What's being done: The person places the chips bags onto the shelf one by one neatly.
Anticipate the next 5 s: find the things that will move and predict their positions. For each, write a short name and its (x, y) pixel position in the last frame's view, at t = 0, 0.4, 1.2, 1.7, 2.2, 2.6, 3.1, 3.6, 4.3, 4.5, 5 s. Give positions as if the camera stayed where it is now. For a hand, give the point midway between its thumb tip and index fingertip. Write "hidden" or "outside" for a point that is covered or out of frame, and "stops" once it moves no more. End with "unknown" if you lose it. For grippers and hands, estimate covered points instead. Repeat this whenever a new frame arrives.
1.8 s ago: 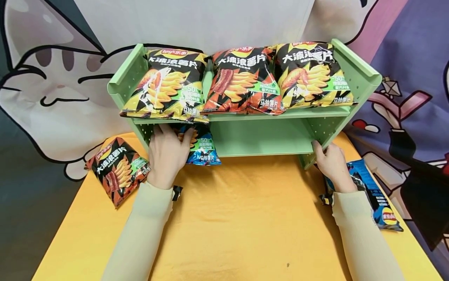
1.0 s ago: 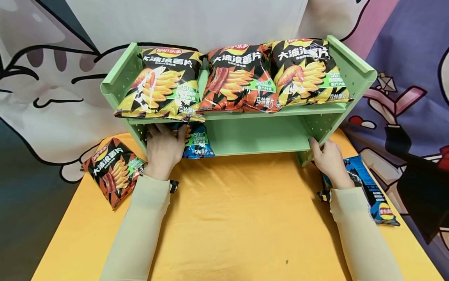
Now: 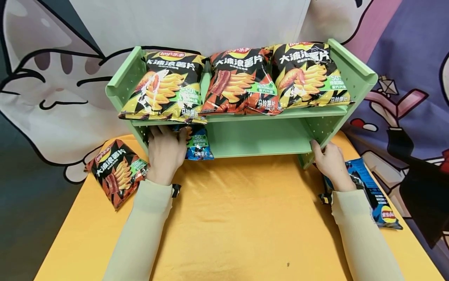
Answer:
left hand: (170, 123) (174, 129) (173, 138) (152, 150) (121, 155) (111, 162) (104, 165) (101, 166) (102, 162) stops

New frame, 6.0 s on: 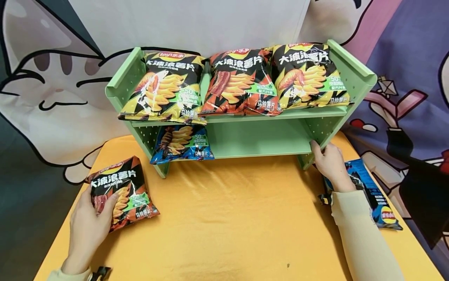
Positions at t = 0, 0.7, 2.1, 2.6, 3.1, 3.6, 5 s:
red chips bag: (121, 194) (138, 214) (224, 219) (239, 209) (242, 208) stops
left hand: (100, 189) (115, 206) (213, 203) (230, 192) (231, 191) (229, 191) (232, 199)

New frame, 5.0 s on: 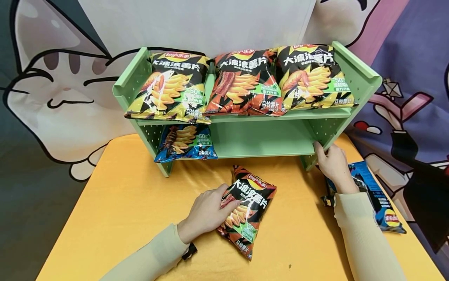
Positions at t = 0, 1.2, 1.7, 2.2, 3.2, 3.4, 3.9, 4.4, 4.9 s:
red chips bag: (246, 208) (257, 201) (257, 172) (260, 153) (248, 136) stops
left hand: (235, 198) (240, 194) (241, 167) (246, 144) (231, 125) (231, 126) (230, 127) (226, 127) (218, 137)

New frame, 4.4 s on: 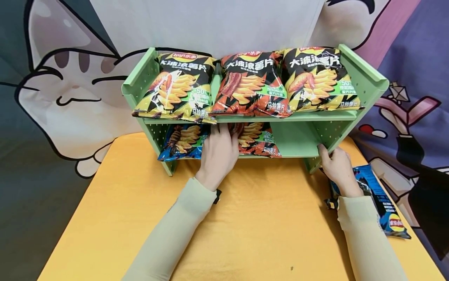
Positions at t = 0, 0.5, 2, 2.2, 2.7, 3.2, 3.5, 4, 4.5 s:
blue chips bag: (373, 199) (373, 199) (373, 199) (373, 199) (373, 199) (373, 199) (373, 199) (373, 199) (362, 200)
left hand: (231, 127) (224, 137) (164, 168) (161, 163) (165, 150) stops
right hand: (322, 147) (322, 147) (322, 149) (322, 149) (321, 148) (321, 148) (320, 146) (335, 155) (366, 171)

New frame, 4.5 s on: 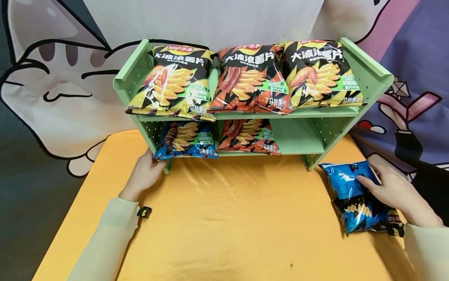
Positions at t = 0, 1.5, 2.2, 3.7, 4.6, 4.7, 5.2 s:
blue chips bag: (362, 197) hidden (337, 214) (247, 201) (238, 199) (239, 201) (245, 205)

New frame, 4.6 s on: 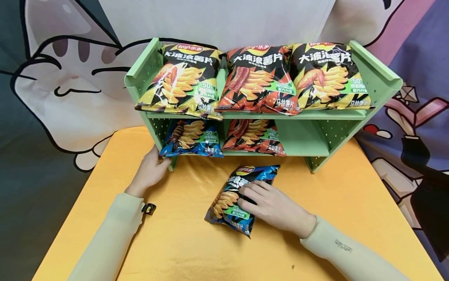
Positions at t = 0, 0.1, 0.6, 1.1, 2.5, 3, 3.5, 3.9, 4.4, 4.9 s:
blue chips bag: (242, 198) (243, 200) (248, 204) (249, 204) (242, 200) (239, 200) (243, 202) (263, 203) (292, 206) (292, 206)
right hand: (243, 202) (245, 204) (255, 219) (271, 220) (252, 182) (246, 184) (250, 184) (270, 185) (299, 191) (306, 200)

